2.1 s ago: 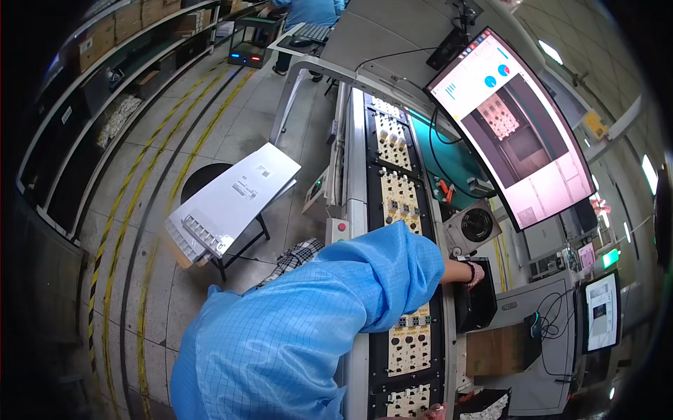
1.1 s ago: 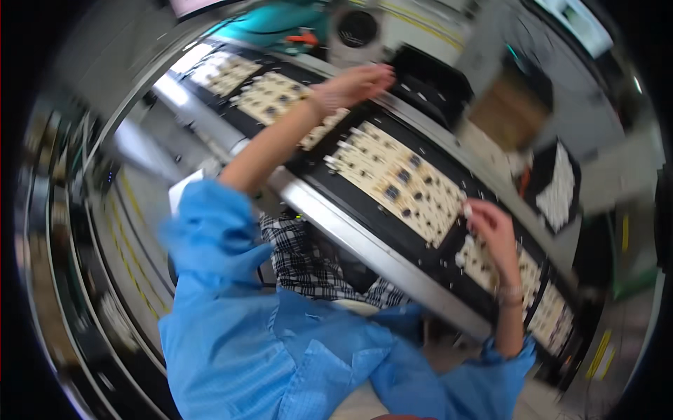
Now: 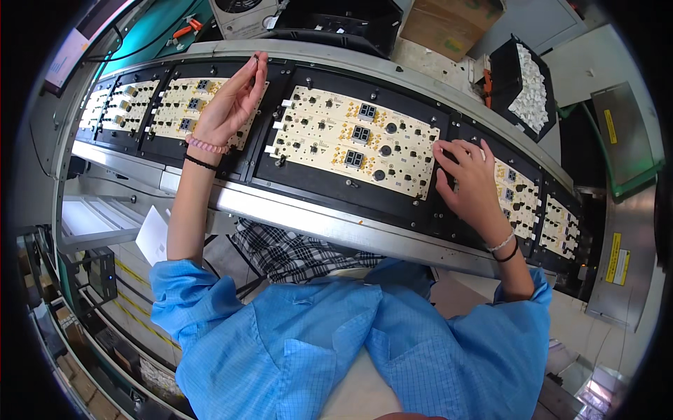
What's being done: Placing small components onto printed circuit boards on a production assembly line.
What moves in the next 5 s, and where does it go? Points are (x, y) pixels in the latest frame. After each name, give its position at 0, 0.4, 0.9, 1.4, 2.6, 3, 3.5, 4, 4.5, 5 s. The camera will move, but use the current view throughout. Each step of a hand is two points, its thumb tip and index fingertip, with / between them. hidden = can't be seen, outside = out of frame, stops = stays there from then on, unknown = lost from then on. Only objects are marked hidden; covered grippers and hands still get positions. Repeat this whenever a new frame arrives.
small white connector: hidden hidden hidden hidden (488, 127) (485, 136) (456, 154) (436, 172) stops
small black component: (256, 57) (253, 54) (250, 52) (247, 49) (333, 97) (337, 99) stops
small black component: hidden hidden hidden hidden hidden hidden hidden (289, 144) (304, 139) (333, 121)
left hand: (243, 65)/(260, 54) (238, 70)/(255, 62) (245, 71)/(263, 63) (234, 57)/(252, 53) (332, 95)/(332, 87) (338, 96)/(337, 92) (295, 99)/(315, 91) (278, 142)/(296, 146) (294, 135)/(303, 140) (323, 121)/(328, 115)
right hand: (445, 168)/(437, 152) (528, 98)/(531, 83) (524, 84)/(528, 81) (541, 69)/(540, 68) (500, 128)/(485, 114) (492, 138)/(475, 123) (459, 157)/(455, 154) (438, 178)/(445, 170) (436, 177)/(441, 169) (487, 139)/(469, 128)

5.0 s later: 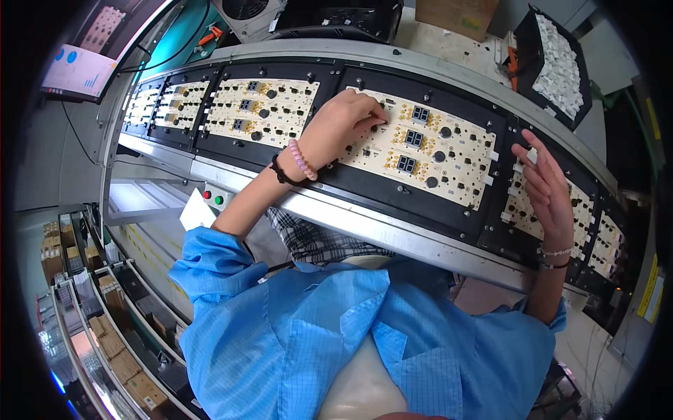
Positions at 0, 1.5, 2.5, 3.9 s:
small white connector: (532, 155) (505, 181) (502, 184) (485, 207)
small black component: hidden (359, 159) (380, 149) (378, 150)
left hand: (375, 122)/(379, 115) (349, 147)/(349, 142) (365, 152)/(374, 143) (344, 147)/(344, 104)
right hand: (542, 147)/(524, 133) (507, 183)/(509, 166) (505, 192)/(506, 181) (498, 179)/(498, 149)

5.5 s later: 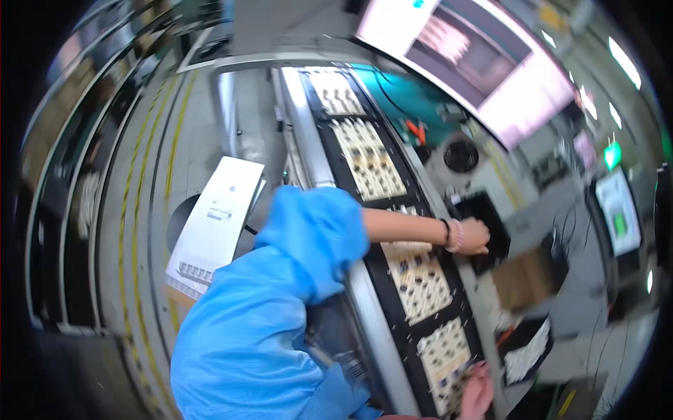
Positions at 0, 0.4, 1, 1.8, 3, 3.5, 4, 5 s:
small white connector: hidden hidden (477, 341) (479, 344) (452, 328) (451, 318) (444, 316) (444, 315)
left hand: (483, 254)/(479, 243) (461, 181)/(466, 184) (444, 187)/(452, 174) (456, 206)/(455, 208) (421, 182)/(430, 184) (416, 175)/(425, 178) (416, 174)/(420, 181) (414, 175)/(417, 181)
right hand: (488, 374)/(489, 363) (468, 346)/(459, 343) (482, 339)/(475, 335) (482, 336)/(477, 345) (450, 333)/(456, 328) (454, 323)/(459, 320) (445, 319)/(451, 319) (446, 319)/(451, 319)

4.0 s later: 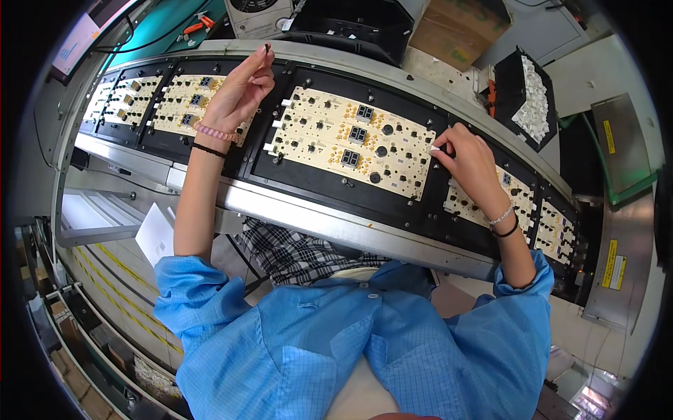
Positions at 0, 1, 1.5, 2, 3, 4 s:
small black component: (267, 47) (262, 51) (258, 51) (252, 49) (246, 50) (222, 54)
left hand: (257, 50)/(270, 50) (253, 53)/(266, 54) (249, 54)/(259, 55) (242, 52)/(253, 54) (236, 53)/(247, 55) (215, 55)/(222, 54)
right hand: (437, 153)/(443, 148) (438, 152)/(444, 149) (431, 156)/(436, 149) (385, 184)/(384, 170) (383, 183)/(384, 171) (503, 77)/(514, 67)

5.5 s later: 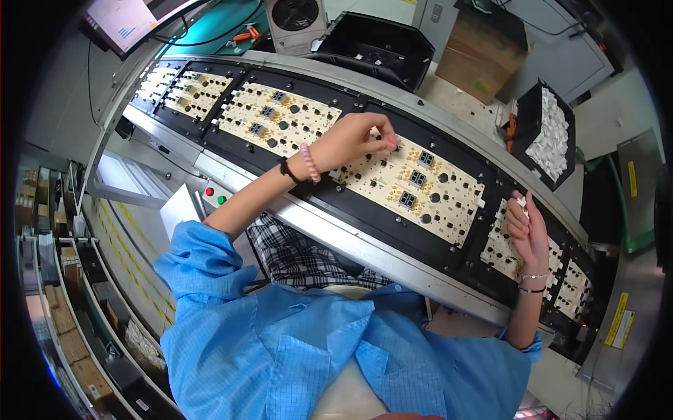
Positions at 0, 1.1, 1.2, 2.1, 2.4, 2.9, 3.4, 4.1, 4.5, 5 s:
small white connector: (520, 201) (498, 208) (483, 219) (475, 224) stops
small white connector: hidden hidden hidden (512, 225) (519, 214) (528, 196) (514, 188) (484, 204) (475, 222) (468, 245)
left hand: (394, 148)/(391, 143) (342, 121)/(356, 121) (347, 141)/(363, 137) (387, 166)/(400, 162) (393, 159)/(399, 153) (393, 160)/(401, 154) (401, 131)/(406, 125) (356, 65)/(352, 62) (350, 44)/(348, 42) (347, 26)/(349, 25)
right hand: (528, 192)/(514, 193) (499, 209)/(493, 204) (481, 225)/(485, 219) (490, 215)/(490, 209) (530, 190)/(520, 178) (537, 190)/(525, 187) (521, 191)/(511, 179) (489, 202)/(482, 199) (474, 229)/(480, 220) (473, 252)/(479, 241)

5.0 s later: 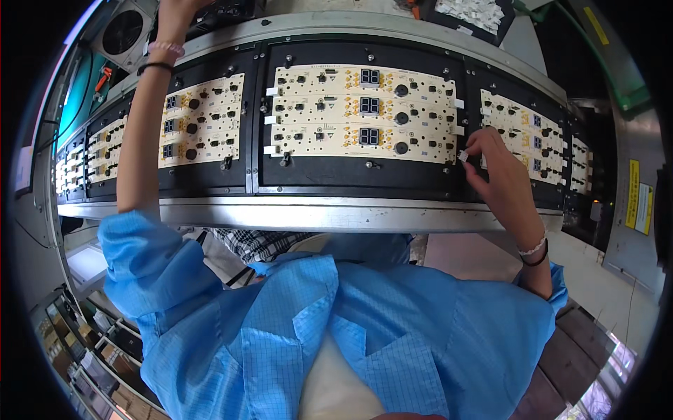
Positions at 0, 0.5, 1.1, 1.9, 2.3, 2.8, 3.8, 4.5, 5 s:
small white connector: (463, 156) (460, 151) (468, 140) (476, 141) (476, 147) (464, 156) (463, 160) (463, 160) hidden
left hand: outside (325, 125)/(330, 115) (324, 127)/(323, 120) (326, 126)/(321, 120) (328, 127)/(327, 120) (317, 129)/(326, 121) (292, 124)/(283, 85) (301, 176)/(285, 115) (286, 166)/(279, 111)
right hand: (471, 162)/(475, 149) (471, 161)/(470, 146) (478, 147)/(483, 139) (479, 148)/(475, 132) (484, 156)/(482, 140) (472, 163)/(472, 151) (472, 125)/(463, 103) (475, 161)/(466, 134) (499, 123)/(478, 136)

